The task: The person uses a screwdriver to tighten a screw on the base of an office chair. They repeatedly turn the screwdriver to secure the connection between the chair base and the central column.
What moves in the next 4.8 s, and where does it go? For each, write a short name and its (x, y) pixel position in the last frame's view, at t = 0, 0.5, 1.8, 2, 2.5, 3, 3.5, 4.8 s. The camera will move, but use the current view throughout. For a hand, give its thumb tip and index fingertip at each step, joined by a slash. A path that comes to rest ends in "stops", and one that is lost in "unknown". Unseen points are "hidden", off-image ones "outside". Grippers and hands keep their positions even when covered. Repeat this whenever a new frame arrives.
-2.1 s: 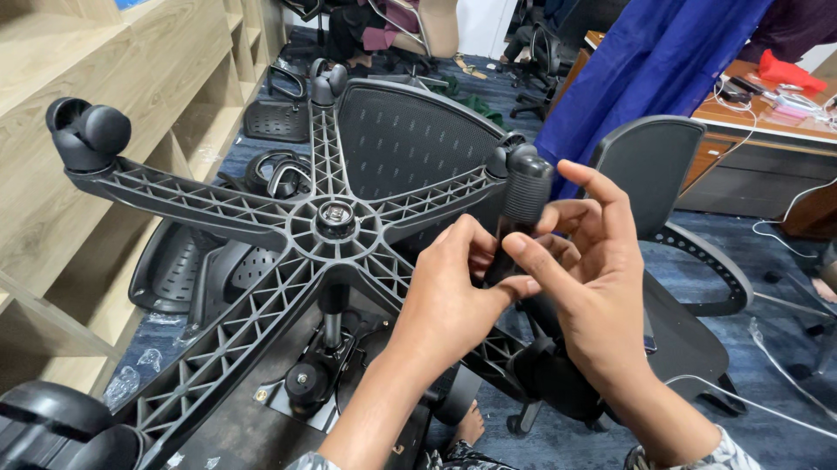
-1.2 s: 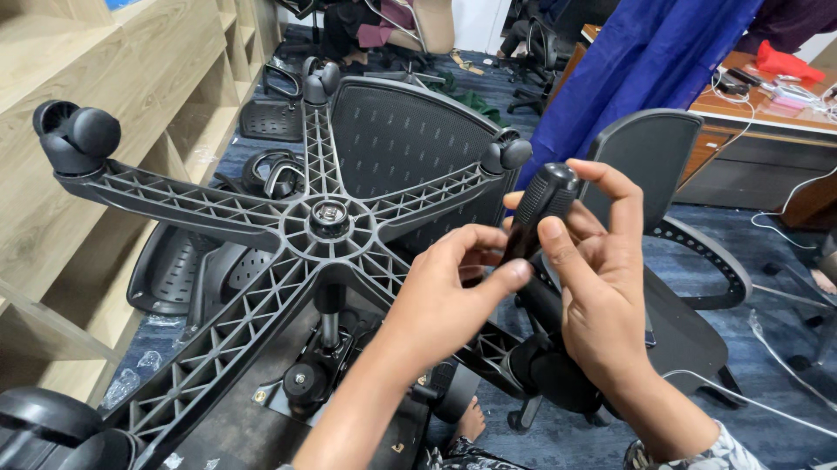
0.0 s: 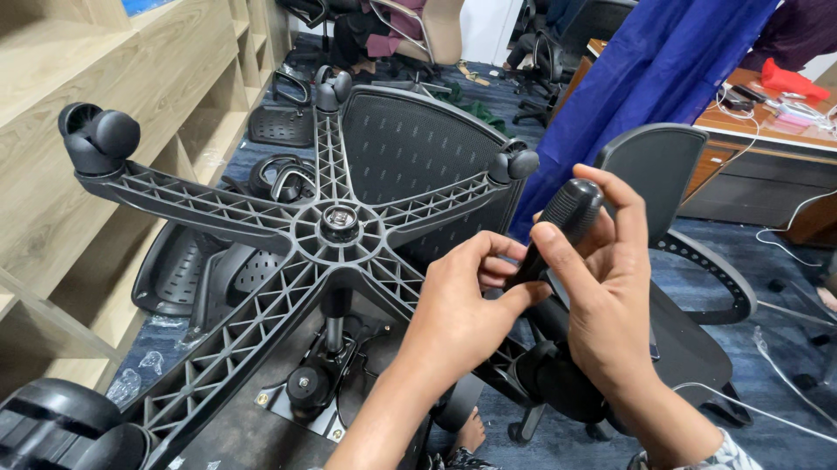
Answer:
black-handled screwdriver: (553, 232) (555, 227) (556, 226) (548, 239) (570, 246) (559, 236) (533, 234) (542, 230)
left hand: (545, 285)/(520, 262) (530, 284)/(526, 254) (523, 288)/(529, 256) (543, 297)/(521, 259) (522, 296)/(531, 261) (536, 299)/(547, 268) (540, 315)/(519, 265) (534, 292)/(528, 263)
right hand: (543, 233)/(583, 168) (539, 235)/(577, 159) (547, 239)/(584, 169) (557, 241)/(593, 171) (542, 249)/(608, 189) (546, 237)/(585, 158) (509, 266)/(573, 190) (525, 245)/(555, 171)

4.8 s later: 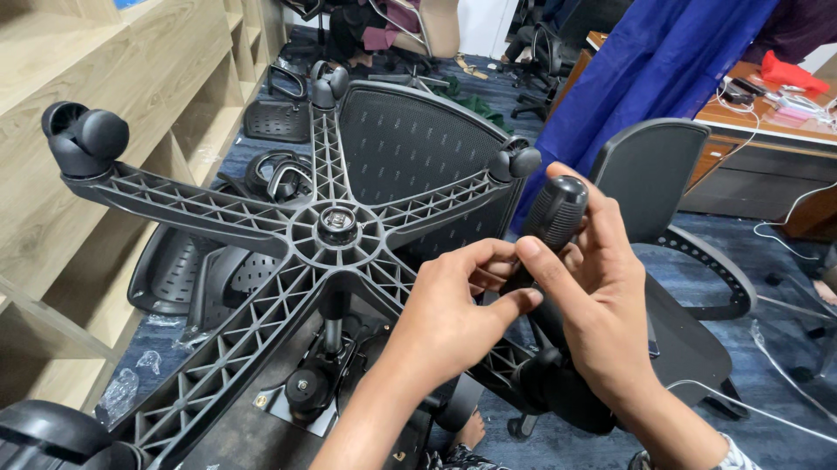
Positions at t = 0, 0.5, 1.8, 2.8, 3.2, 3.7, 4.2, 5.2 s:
black-handled screwdriver: (544, 231) (530, 231) (561, 245) (559, 236) (542, 234) (542, 229) (549, 239) (549, 230)
left hand: (536, 294)/(528, 265) (520, 279)/(537, 241) (535, 287)/(545, 257) (546, 302)/(526, 267) (529, 299)/(532, 270) (527, 288)/(532, 257) (556, 296)/(521, 262) (518, 288)/(524, 242)
right hand: (527, 247)/(557, 171) (557, 242)/(562, 158) (589, 239)/(590, 176) (537, 241)/(587, 173) (571, 235)/(579, 166) (568, 231)/(576, 164) (563, 232)/(590, 166) (547, 245)/(584, 169)

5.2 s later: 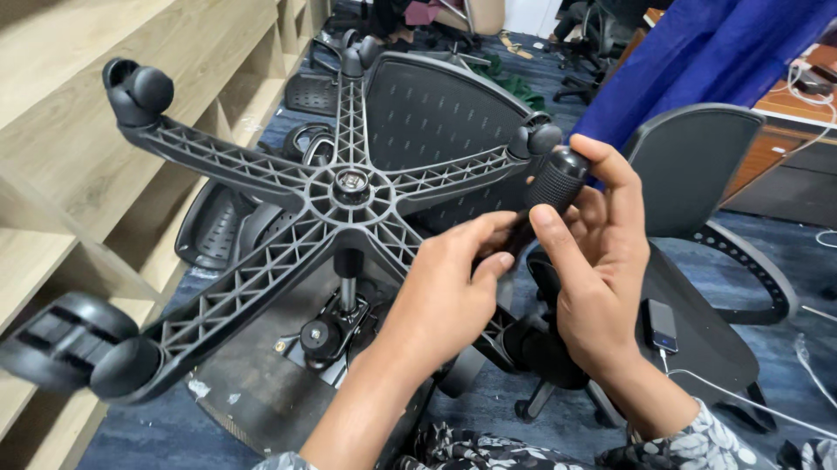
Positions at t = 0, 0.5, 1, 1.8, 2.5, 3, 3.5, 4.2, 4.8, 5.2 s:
black-handled screwdriver: (543, 200) (521, 212) (502, 234) (525, 225) (521, 211) (491, 220) (509, 215) (489, 216) (504, 210) (496, 210)
left hand: (509, 255)/(519, 212) (514, 269)/(484, 245) (511, 280)/(480, 257) (527, 287)/(488, 260) (511, 274)/(491, 259) (512, 274)/(506, 219) (503, 280)/(482, 250) (496, 261)/(484, 196) (504, 262)/(496, 213) (511, 255)/(507, 219)
right hand: (536, 213)/(580, 140) (552, 196)/(556, 145) (504, 229)/(522, 164) (502, 221)/(570, 167) (493, 221)/(528, 146) (511, 212)/(537, 153) (482, 233)/(521, 144) (514, 201)/(520, 128) (523, 194)/(524, 131) (520, 196)/(520, 141)

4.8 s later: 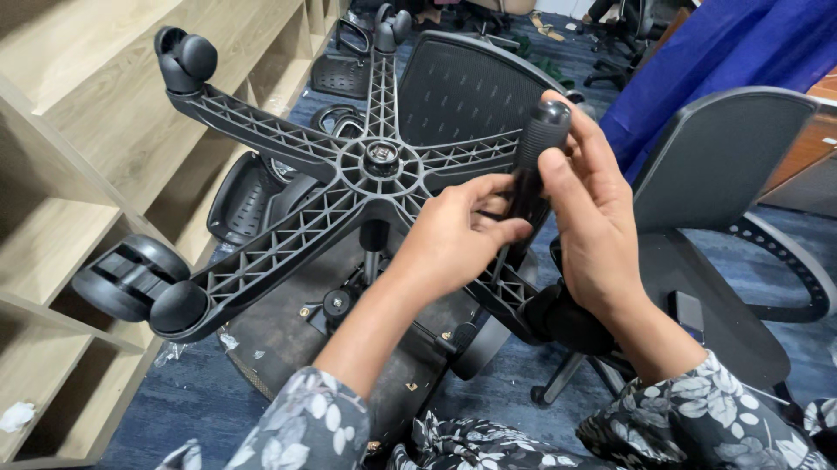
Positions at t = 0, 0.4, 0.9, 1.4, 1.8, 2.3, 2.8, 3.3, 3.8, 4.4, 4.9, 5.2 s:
black-handled screwdriver: (528, 176) (520, 176) (546, 179) (546, 173) (566, 175) (573, 162) (544, 168) (555, 172) (548, 174) (544, 178) (524, 192) (503, 177)
left hand: (526, 230)/(520, 182) (532, 222)/(530, 188) (542, 243)/(520, 196) (526, 234)/(537, 214) (554, 245)/(531, 224) (537, 229)/(549, 192) (542, 236)/(515, 222) (524, 244)/(532, 227) (550, 228)/(556, 186) (540, 237)/(543, 186) (536, 249)/(495, 236) (506, 231)/(510, 197)
right hand: (548, 157)/(551, 95) (544, 159)/(547, 105) (553, 153)/(594, 108) (581, 157)/(591, 99) (553, 173)/(590, 108) (555, 179)/(610, 93) (528, 171)/(566, 93) (531, 169)/(573, 104) (567, 158)/(576, 102) (550, 161)/(556, 103) (533, 169)/(551, 112) (520, 176)/(539, 122)

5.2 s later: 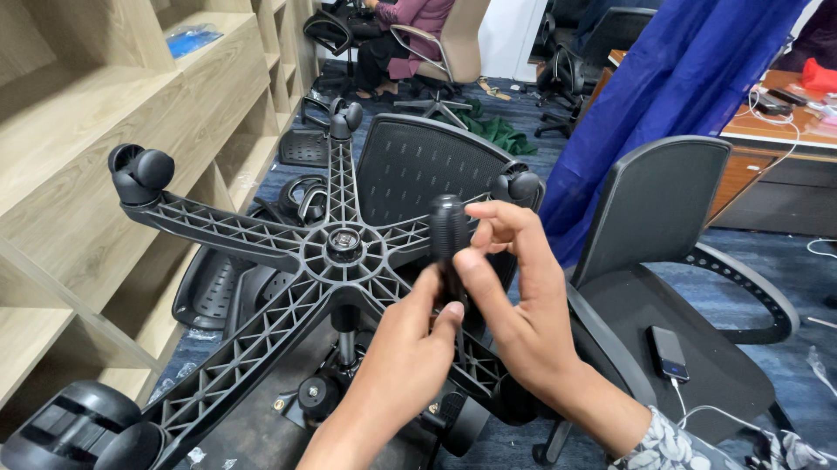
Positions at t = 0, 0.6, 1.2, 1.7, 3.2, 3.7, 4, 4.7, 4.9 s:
black-handled screwdriver: (450, 258) (452, 279) (470, 264) (469, 272) (505, 259) (479, 234) (473, 229) (469, 242) (463, 261)
left hand: (461, 307)/(463, 272) (480, 315)/(471, 268) (480, 333)/(457, 317) (470, 314)/(472, 290) (487, 230)/(491, 196) (505, 228)/(460, 215) (475, 235)/(471, 193) (487, 250)/(462, 194) (462, 264)/(445, 202)
right hand: (461, 261)/(470, 213) (472, 263)/(445, 223) (441, 268)/(481, 213) (504, 249)/(470, 205) (527, 222)/(506, 179) (464, 295)/(496, 211) (476, 265)/(474, 228) (481, 261)/(456, 236) (479, 261)/(448, 247)

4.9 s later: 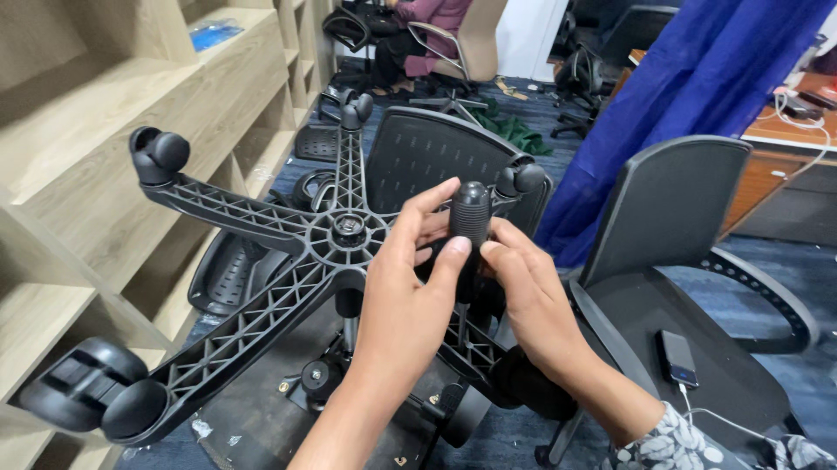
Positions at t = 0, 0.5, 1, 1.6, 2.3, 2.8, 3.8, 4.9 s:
black-handled screwdriver: (469, 242) (473, 239) (485, 243) (479, 250) (478, 250) (484, 256) (468, 250) (446, 254)
left hand: (468, 243)/(453, 183) (497, 249)/(451, 218) (470, 329)/(482, 304) (471, 334)/(471, 328) (468, 350)/(481, 333) (472, 353)/(474, 339) (471, 352)/(470, 334) (469, 350)/(467, 336)
right hand: (485, 242)/(456, 229) (458, 262)/(468, 222) (496, 241)/(491, 193) (481, 247)/(499, 195) (495, 237)/(497, 186) (469, 253)/(490, 220) (465, 258)/(479, 200) (456, 264)/(466, 214)

